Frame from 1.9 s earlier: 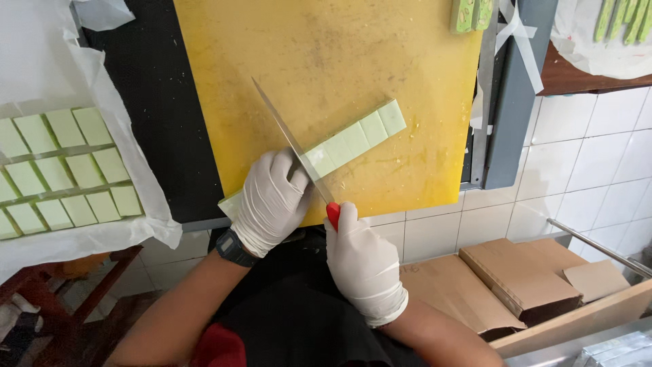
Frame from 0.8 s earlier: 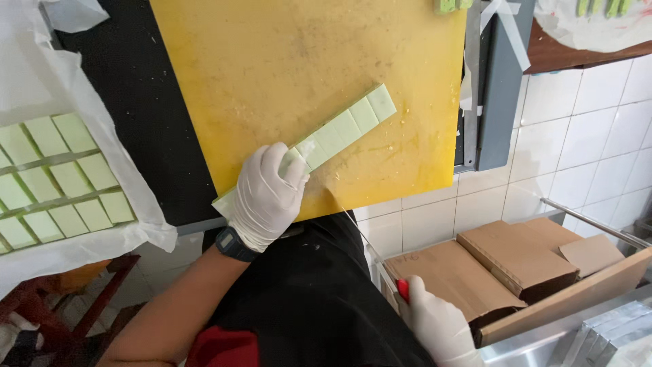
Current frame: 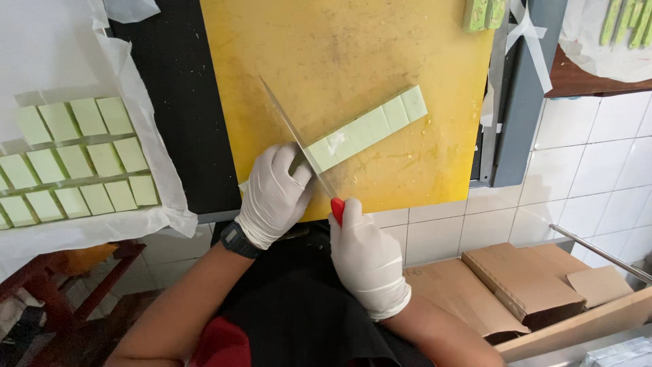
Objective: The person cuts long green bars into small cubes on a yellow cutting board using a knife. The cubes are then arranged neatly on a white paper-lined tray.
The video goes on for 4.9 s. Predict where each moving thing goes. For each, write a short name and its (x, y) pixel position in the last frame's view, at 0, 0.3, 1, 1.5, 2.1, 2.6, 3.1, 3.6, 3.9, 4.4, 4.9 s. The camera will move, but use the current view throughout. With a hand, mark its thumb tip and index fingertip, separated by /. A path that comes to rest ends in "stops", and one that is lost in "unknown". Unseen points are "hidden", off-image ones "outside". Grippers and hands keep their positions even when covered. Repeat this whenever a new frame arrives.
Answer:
red-handled knife: (309, 158) (308, 157) (339, 126) (350, 103) (331, 130) (330, 130) (413, 164) (415, 130) (328, 127) (322, 148) (319, 146)
long pale green bar: (332, 147) (333, 145) (350, 117) (343, 104) (345, 108) (347, 105) stops
left hand: (308, 170)/(309, 155) (310, 170)/(308, 157) (333, 152)/(325, 151) (338, 145)/(332, 148) (340, 144)/(332, 130) (341, 144)/(333, 136) (334, 154)/(334, 155) (344, 158)/(330, 151) (333, 156)/(328, 159) (331, 161)/(323, 148) (332, 160)/(326, 151)
right hand: (334, 212)/(350, 225) (334, 210)/(350, 225) (369, 190)/(387, 181) (399, 159)/(413, 142) (386, 164)/(402, 155) (384, 164)/(407, 162) (462, 194)/(485, 195) (459, 179)/(467, 169) (382, 170)/(398, 158) (373, 176)/(397, 180) (372, 174)/(395, 179)

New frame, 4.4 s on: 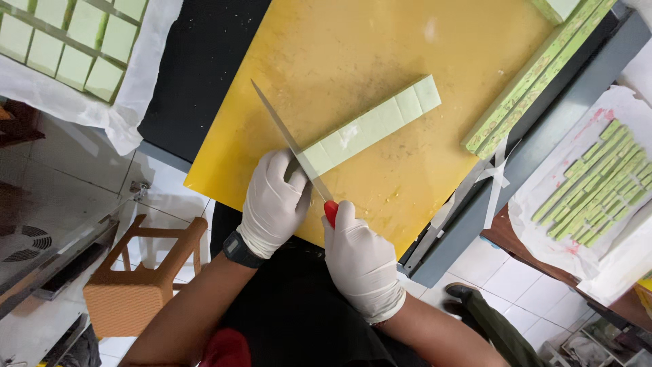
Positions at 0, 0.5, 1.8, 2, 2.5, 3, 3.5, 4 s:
red-handled knife: (302, 160) (300, 157) (401, 203) (394, 205) (392, 224) (399, 229) (393, 222) (366, 203)
long pale green bar: (346, 141) (348, 138) (353, 182) (382, 196) (390, 204) (366, 179) (361, 172) (355, 170)
left hand: (303, 175)/(305, 160) (305, 175)/(305, 165) (306, 180)/(317, 173) (351, 173)/(348, 178) (344, 184)/(358, 175) (306, 160)/(313, 153) (301, 153)/(307, 146) (298, 153)/(305, 146)
right hand: (329, 211)/(346, 227) (329, 209)/(345, 226) (385, 261)/(383, 258) (371, 259)/(365, 263) (348, 262)/(354, 260) (354, 265)/(369, 262) (360, 266)/(370, 266) (338, 252)/(349, 251)

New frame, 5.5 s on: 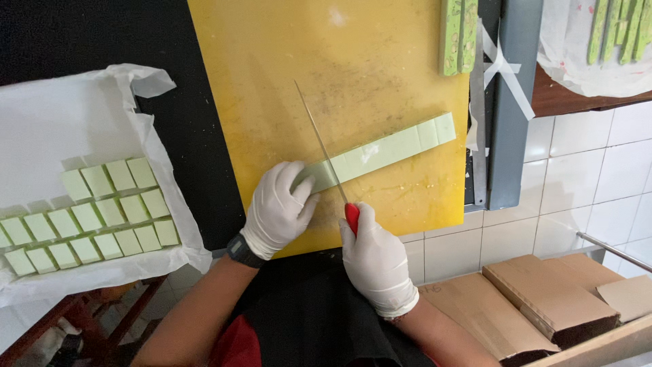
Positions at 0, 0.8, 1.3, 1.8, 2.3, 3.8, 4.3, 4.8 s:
red-handled knife: (330, 165) (305, 168) (305, 168) (305, 166) (305, 168) (295, 175) (292, 174) (299, 185)
left hand: (320, 189)/(308, 178) (305, 189)/(301, 181) (308, 190)/(295, 187) (302, 185)/(302, 179) (308, 191)/(304, 181) (299, 192)/(295, 187) (299, 195)/(299, 182) (297, 190)/(292, 186)
right hand: (343, 224)/(355, 214) (325, 221)/(335, 227) (325, 219)/(335, 235) (322, 219)/(333, 236) (322, 221)/(333, 235) (313, 229)/(326, 242) (312, 226)/(324, 241) (320, 234)/(332, 255)

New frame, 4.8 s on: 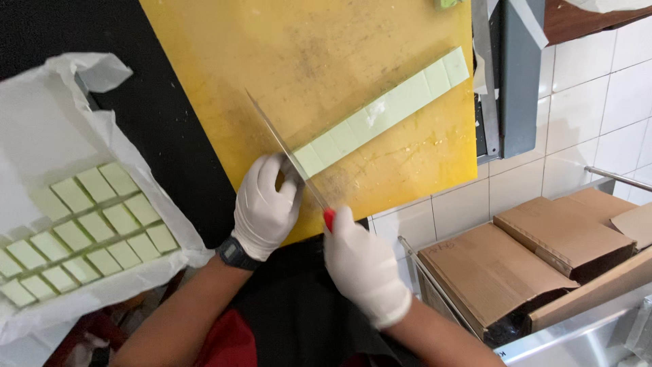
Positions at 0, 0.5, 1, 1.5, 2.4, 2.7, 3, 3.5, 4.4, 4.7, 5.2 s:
red-handled knife: (296, 166) (404, 244) (474, 130) (456, 108) (447, 137) (390, 115) (389, 115) (421, 181) (418, 180) (391, 119) (390, 122)
long pale green bar: (369, 120) (368, 118) (336, 139) (337, 141) (315, 166) (311, 163) (311, 164) (309, 168) (305, 169) (312, 172) (304, 169)
left hand: (296, 172)/(289, 169) (309, 189)/(292, 173) (276, 180)/(272, 162) (361, 140)/(359, 124) (354, 174)/(322, 143) (377, 140)/(373, 123) (379, 139)/(372, 129) (373, 135)/(373, 118) (371, 133)/(368, 115) (382, 131)/(378, 118) (372, 135)/(369, 115)
right hand: (328, 216)/(345, 236) (415, 295)/(421, 283) (474, 185)/(480, 190) (462, 170)/(472, 140) (459, 193)/(459, 172) (408, 175)/(421, 164) (407, 179)/(420, 174) (437, 228)/(453, 227) (430, 229)/(447, 227) (406, 169)/(417, 168) (405, 170)/(421, 173)

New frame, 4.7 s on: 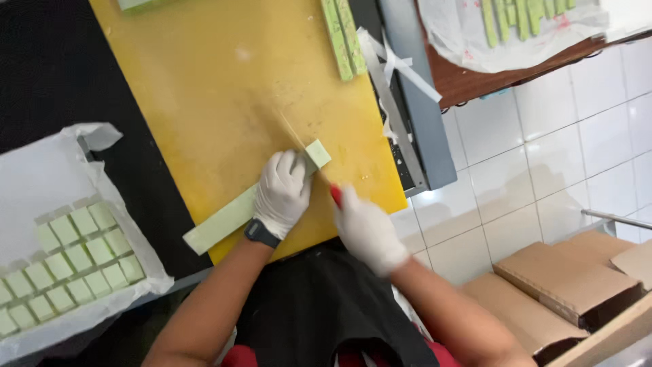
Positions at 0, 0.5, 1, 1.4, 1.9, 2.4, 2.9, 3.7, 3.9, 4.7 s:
red-handled knife: (313, 161) (319, 165) (305, 165) (318, 180) (312, 182) (320, 204) (334, 238) (319, 206) (320, 214) (333, 238)
small pale green cube: (318, 154) (317, 153) (330, 140) stops
left hand: (309, 171)/(302, 161) (310, 177)/(301, 161) (302, 188)/(290, 172) (310, 194)/(306, 180) (307, 193)/(302, 183) (307, 190)/(305, 181) (305, 185)/(304, 176) (309, 194)/(306, 187) (307, 192)/(306, 185) (305, 187)/(305, 178)
right hand: (329, 199)/(341, 199) (335, 203)/(352, 206) (323, 213)/(343, 211) (328, 233)/(344, 231) (320, 233)/(336, 232) (326, 248)/(339, 255) (333, 270)/(349, 272) (322, 255)/(336, 263) (327, 266)/(337, 276) (339, 277)/(353, 289)

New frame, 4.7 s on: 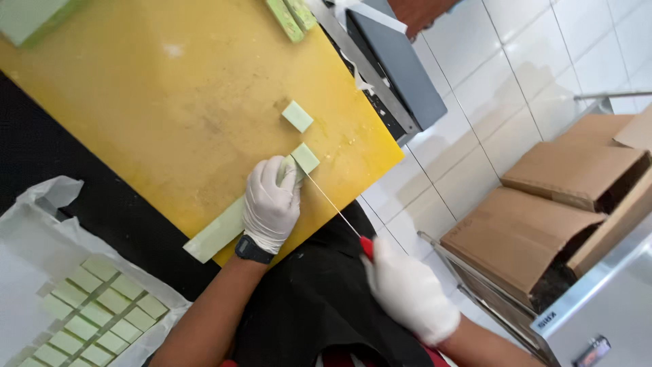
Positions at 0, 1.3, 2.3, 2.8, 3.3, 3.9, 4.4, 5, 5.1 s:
red-handled knife: (337, 211) (310, 156) (281, 169) (260, 152) (265, 154) (267, 156) (257, 152) (252, 145) (281, 176)
long pale green bar: (243, 211) (243, 211) (240, 211) (234, 215) stops
small pale green cube: hidden hidden hidden hidden (285, 168) (285, 168) (285, 168) (285, 168) (313, 197)
left hand: (291, 170)/(288, 161) (283, 186)/(275, 170) (285, 185)/(274, 176) (280, 182)/(273, 186) (279, 180)/(270, 185) (282, 183)/(274, 189) (279, 182)/(272, 182) (277, 180)/(274, 173) (278, 181)/(272, 171)
right hand: (355, 248)/(373, 254) (334, 206)/(351, 203) (316, 218)/(332, 214) (291, 202)/(309, 199) (304, 199)/(319, 205) (302, 209)/(317, 209) (298, 196)/(306, 203) (286, 198)/(299, 194) (306, 215)/(319, 212)

